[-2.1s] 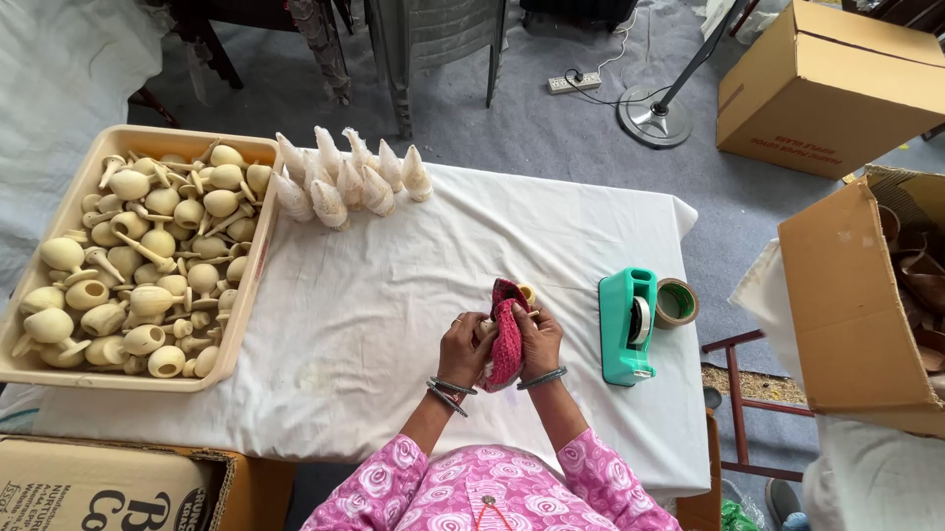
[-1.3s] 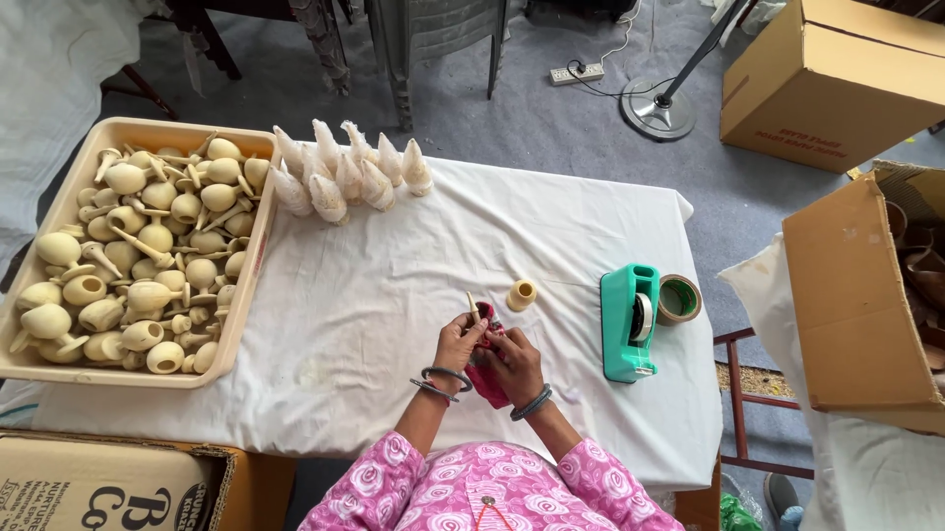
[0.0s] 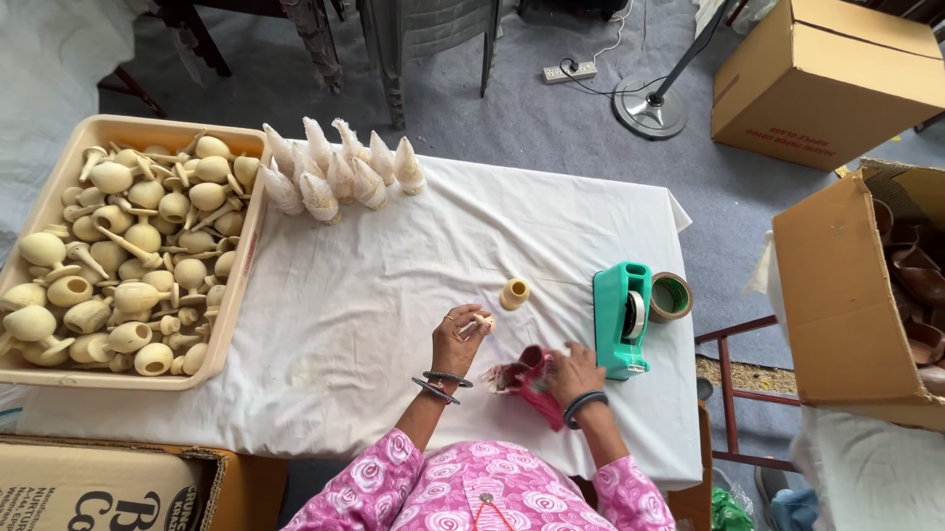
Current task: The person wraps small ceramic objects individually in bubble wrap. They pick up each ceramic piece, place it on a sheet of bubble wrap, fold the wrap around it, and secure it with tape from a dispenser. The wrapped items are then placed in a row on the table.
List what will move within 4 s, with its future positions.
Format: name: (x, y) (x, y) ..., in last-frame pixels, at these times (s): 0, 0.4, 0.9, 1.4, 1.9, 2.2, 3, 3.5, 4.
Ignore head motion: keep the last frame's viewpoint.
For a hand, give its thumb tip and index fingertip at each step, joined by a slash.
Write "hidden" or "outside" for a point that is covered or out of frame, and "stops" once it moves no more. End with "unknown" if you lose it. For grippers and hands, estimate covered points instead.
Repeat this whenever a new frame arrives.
slender cream pointed spout: (475, 324) (514, 318) (523, 278) (512, 274) (514, 273) (514, 278) (491, 281) (485, 293) (518, 287)
cream bulb-shaped footed vessel: (514, 294) (514, 294) (508, 290) (505, 284) (506, 285) (506, 287) (485, 322) (474, 331) (502, 302)
left hand: (488, 323)/(488, 316) (524, 326)/(523, 311) (525, 315)/(506, 274) (525, 308)/(512, 281) (524, 306)/(512, 281) (521, 309)/(508, 285) (516, 329)/(506, 324) (497, 326)/(473, 317) (459, 347)/(439, 326)
right hand: (543, 370)/(548, 351) (517, 332)/(519, 315) (520, 291)/(525, 277) (516, 291)/(516, 283) (515, 291)/(516, 280) (514, 294)/(518, 279) (497, 295)/(481, 298) (483, 308)/(472, 308) (505, 297)/(512, 278)

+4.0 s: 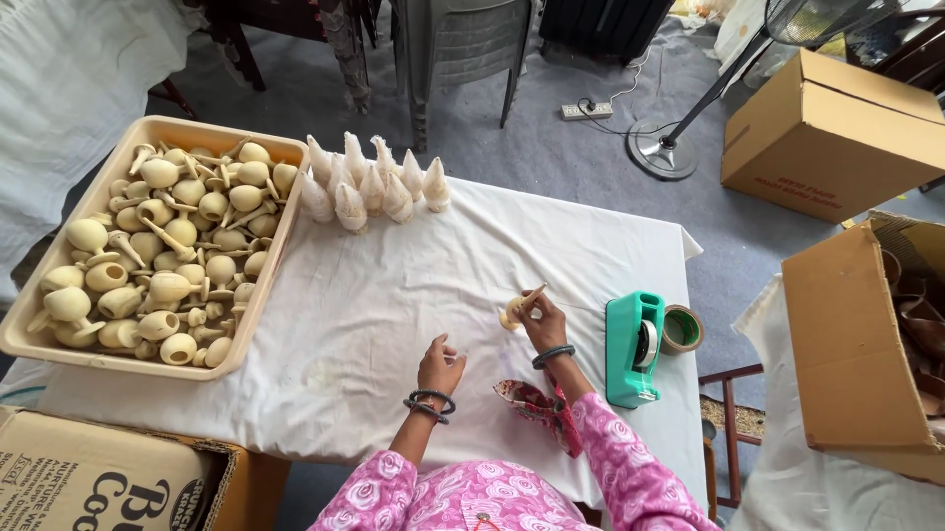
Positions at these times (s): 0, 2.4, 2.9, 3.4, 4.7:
slender cream pointed spout: (530, 298) (498, 291) stops
cream bulb-shaped footed vessel: (512, 313) (489, 304) stops
clear bubble wrap sheet: hidden hidden outside (594, 398) (520, 367)
clear bubble wrap sheet: hidden hidden hidden (646, 411) (517, 400)
left hand: (465, 356)/(446, 335) (428, 384)/(433, 384) (439, 373)/(443, 373) (574, 419)/(556, 344) (474, 370)/(476, 384)

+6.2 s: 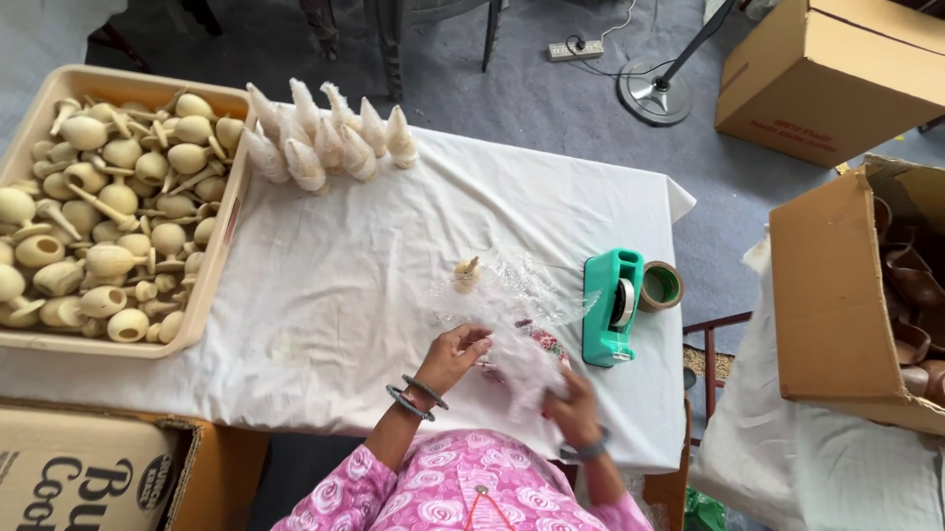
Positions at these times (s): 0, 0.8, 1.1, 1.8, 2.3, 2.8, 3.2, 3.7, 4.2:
slender cream pointed spout: (471, 267) (471, 267) (471, 267) (471, 267) (471, 267) (449, 251) (535, 219) (540, 242) (550, 245)
cream bulb-shaped footed vessel: (464, 277) (464, 277) (464, 277) (464, 277) (464, 277) (446, 268) (519, 239) (524, 252) (531, 255)
clear bubble wrap sheet: (502, 299) (473, 295) (471, 292) (474, 302) (450, 321) (444, 360) (443, 332) (454, 334) (455, 326)
clear bubble wrap sheet: (526, 372) (598, 486) (611, 483) (611, 483) hidden hidden hidden hidden hidden
left hand: (483, 341)/(489, 333) (428, 294)/(407, 267) (417, 294)/(414, 299) (419, 317)/(419, 317) (407, 319)/(406, 321) (391, 328)/(383, 332) (389, 286)/(383, 294) (429, 335)/(448, 308) (434, 346)/(438, 308)
right hand: (549, 393)/(544, 372) (604, 470)/(615, 466) (605, 474)/(617, 467) (716, 430)/(709, 434) (476, 321)/(482, 280) (452, 261)/(452, 253) (533, 220)/(537, 221) (532, 244)/(542, 235) (482, 340)/(486, 335)

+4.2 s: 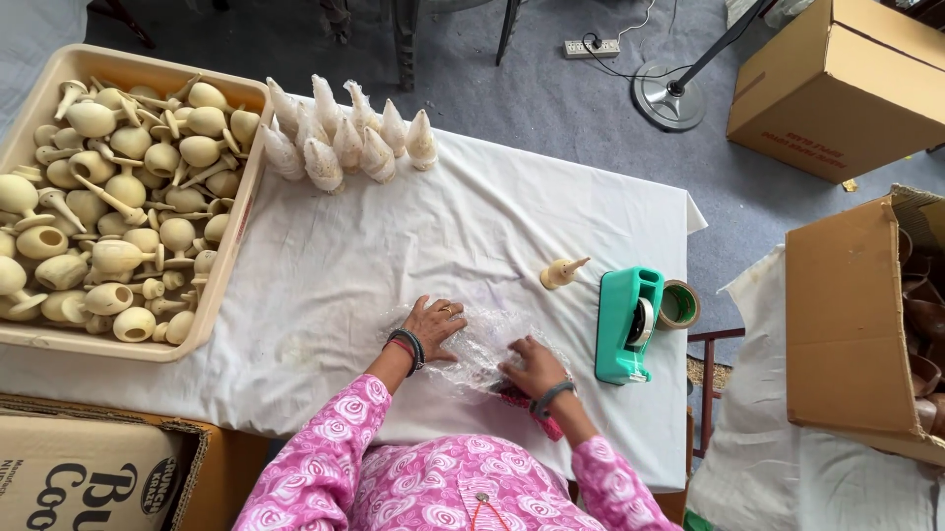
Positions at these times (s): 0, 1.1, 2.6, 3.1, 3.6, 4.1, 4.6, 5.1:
clear bubble wrap sheet: (480, 342) (460, 286) (479, 323) (477, 302) (451, 311) (446, 300) (462, 301) (452, 296)
left hand: (459, 362)/(463, 323) (448, 277)/(435, 280) (465, 305)/(466, 276) (456, 281)/(455, 276) (400, 266)/(404, 262) (460, 307)/(461, 291) (469, 319)/(471, 267) (456, 289)/(457, 280)
right hand: (508, 359)/(511, 353) (488, 308)/(511, 281) (513, 276)/(523, 260) (475, 309)/(486, 297) (496, 315)/(512, 282) (506, 312)/(513, 273) (490, 338)/(495, 309) (496, 331)/(498, 307)

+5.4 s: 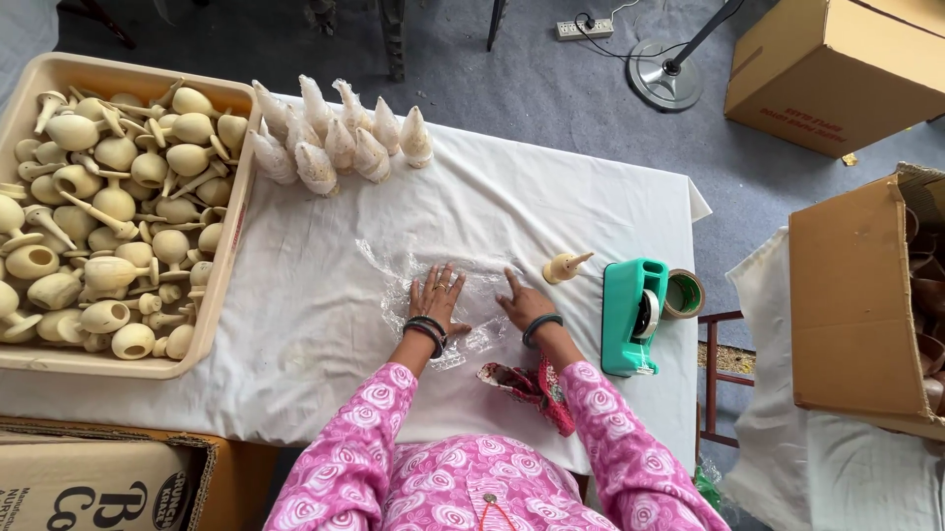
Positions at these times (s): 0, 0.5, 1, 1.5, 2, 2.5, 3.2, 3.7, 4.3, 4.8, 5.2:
slender cream pointed spout: (579, 260) (579, 260) (579, 260) (579, 260) (579, 260) (579, 260) (592, 251) (476, 270) (457, 271) (443, 287) (462, 296)
cream bulb-shaped footed vessel: (558, 268) (558, 268) (558, 268) (558, 268) (558, 268) (558, 268) (563, 267) (487, 296) (476, 294) (476, 305) (490, 304)
clear bubble wrap sheet: (450, 305) (450, 305) (450, 305) (440, 299) (465, 314) (461, 313) (455, 309) (455, 309) (455, 309) (462, 326) (458, 311)
left hand: (468, 331)/(463, 273) (470, 339)/(467, 274) (470, 339)/(468, 272) (460, 307)/(436, 266) (439, 302)/(418, 298) (479, 333)/(475, 295) (486, 325)/(475, 276) (448, 302)/(459, 267) (457, 331)/(447, 300) (462, 331)/(451, 308) (473, 312)/(474, 295)
right hand: (496, 300)/(506, 272) (553, 287)/(590, 264) (511, 331)/(523, 314) (470, 339)/(485, 315) (522, 311)/(512, 303) (537, 294)/(541, 286) (547, 267)/(576, 250) (476, 312)/(488, 274) (469, 315)/(479, 283) (475, 324)/(478, 289) (492, 313)/(497, 297)

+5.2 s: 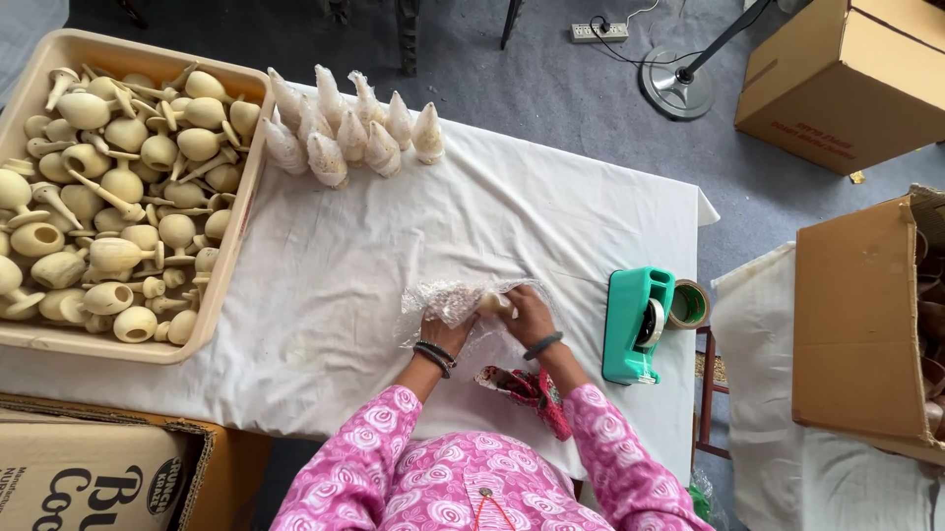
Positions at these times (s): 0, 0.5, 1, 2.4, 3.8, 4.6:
slender cream pointed spout: (467, 295) (460, 293) (456, 288) stops
clear bubble wrap sheet: (465, 310) (465, 313) (452, 309) (440, 305) (451, 313) (449, 317)
left hand: (476, 312)/(478, 294) (480, 311)/(474, 294) (485, 303)/(479, 282) (458, 313)/(447, 319) (445, 330)/(435, 330) (436, 276)/(404, 269)
right hand: (495, 313)/(501, 298) (531, 306)/(531, 302) (501, 311)/(497, 293) (478, 318)/(468, 291) (483, 315)/(480, 283) (484, 321)/(472, 302)

